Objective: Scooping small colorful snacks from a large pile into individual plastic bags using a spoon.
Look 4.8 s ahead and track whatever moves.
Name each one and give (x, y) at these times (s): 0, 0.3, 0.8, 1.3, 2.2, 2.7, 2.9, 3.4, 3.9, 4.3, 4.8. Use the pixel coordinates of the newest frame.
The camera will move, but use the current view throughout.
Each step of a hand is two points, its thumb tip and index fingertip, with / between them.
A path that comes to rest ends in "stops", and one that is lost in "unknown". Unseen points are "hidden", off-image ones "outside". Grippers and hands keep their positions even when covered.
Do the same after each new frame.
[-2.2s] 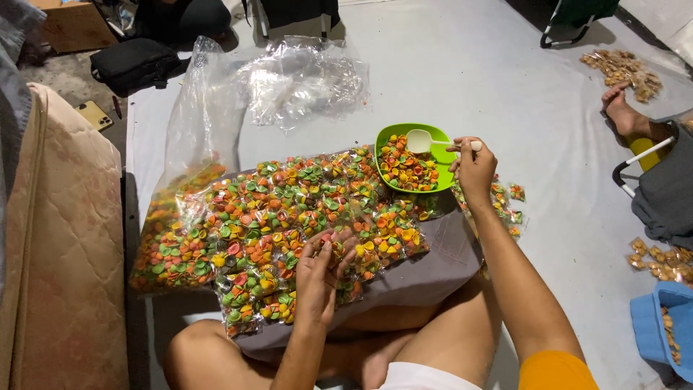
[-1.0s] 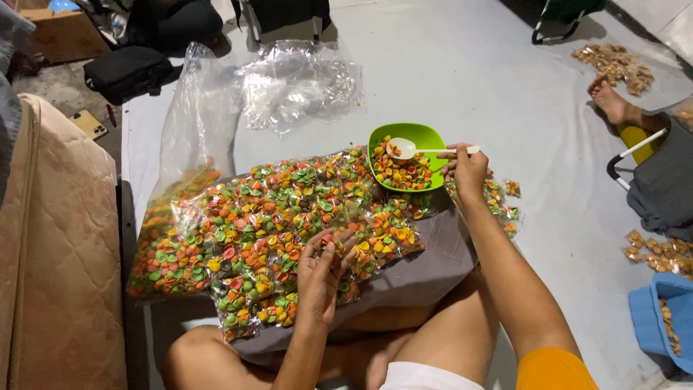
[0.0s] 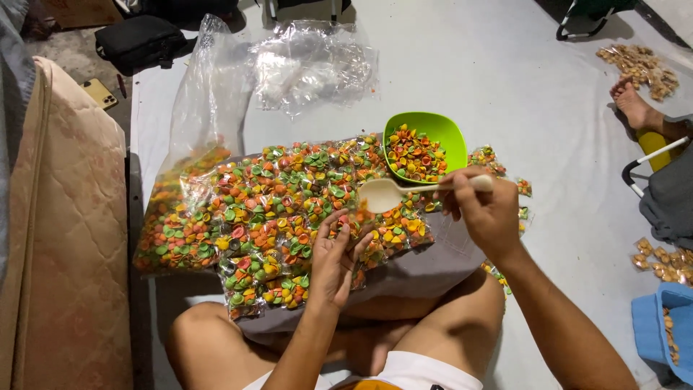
white plastic spoon: (417, 190) (412, 199) (435, 184) (461, 137) (459, 140) (471, 145) (462, 159) (433, 188) (419, 205) (473, 148) (445, 154)
small clear snack bag: (351, 223) (354, 226) (356, 225) (349, 234) (354, 233) (357, 223) (360, 221) (367, 220) (367, 223) (362, 223) (357, 228)
left hand: (344, 226)/(343, 212) (344, 227)/(347, 214) (356, 233)/(350, 220) (353, 240)/(344, 224) (346, 234)/(345, 222) (351, 225)/(349, 212) (355, 223)/(353, 211) (357, 225)/(359, 213) (366, 224)/(360, 209) (358, 229)/(352, 214) (359, 231)/(351, 221)
right hand: (455, 174)/(441, 183) (452, 187)/(436, 194) (490, 164)/(470, 175) (486, 136)/(478, 134) (491, 140)/(483, 138) (514, 138)/(500, 140) (515, 143)/(498, 149) (478, 176)/(459, 185) (458, 195)/(444, 200) (509, 148)/(499, 147) (491, 174)/(505, 166)

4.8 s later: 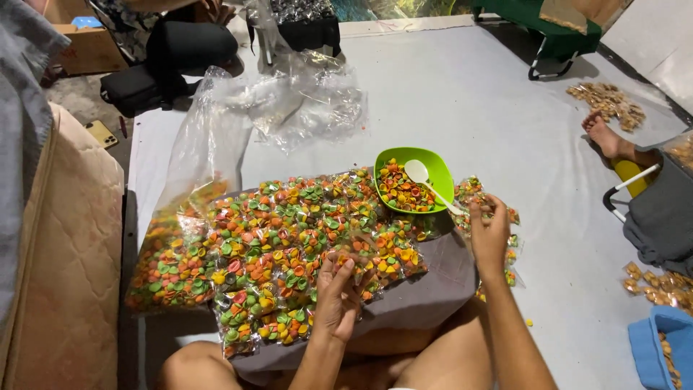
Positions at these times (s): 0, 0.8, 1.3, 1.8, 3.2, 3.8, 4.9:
small clear snack bag: (349, 260) (364, 290) (363, 292) (363, 296) (363, 300) (365, 306) (340, 303)
left hand: (350, 263)/(343, 253) (368, 294)/(363, 285) (363, 293)/(361, 281) (362, 291)/(363, 288) (364, 292)/(365, 287) (361, 297)/(363, 292) (332, 294)/(334, 288)
right hand: (474, 203)/(487, 195) (373, 291)/(373, 288) (371, 296)/(371, 292) (368, 298)/(366, 293) (371, 292)/(367, 280) (374, 294)/(371, 290) (349, 315)/(346, 293)

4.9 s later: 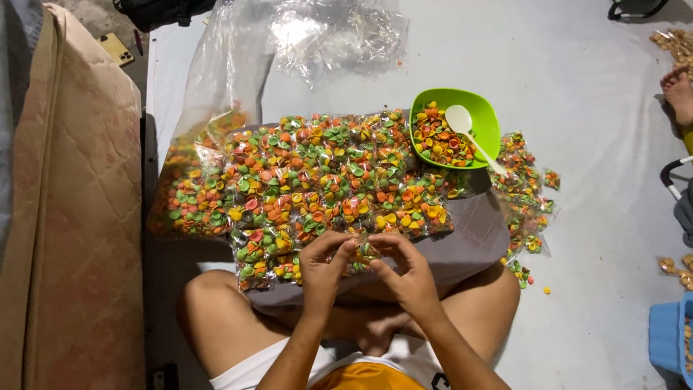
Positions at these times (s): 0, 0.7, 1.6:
small clear snack bag: (363, 252) (342, 233) (355, 202)
left hand: (355, 243)/(358, 237) (325, 228)/(323, 219) (314, 244)/(313, 238)
right hand: (371, 265)/(370, 244) (353, 228)/(355, 224) (351, 193)/(354, 192)

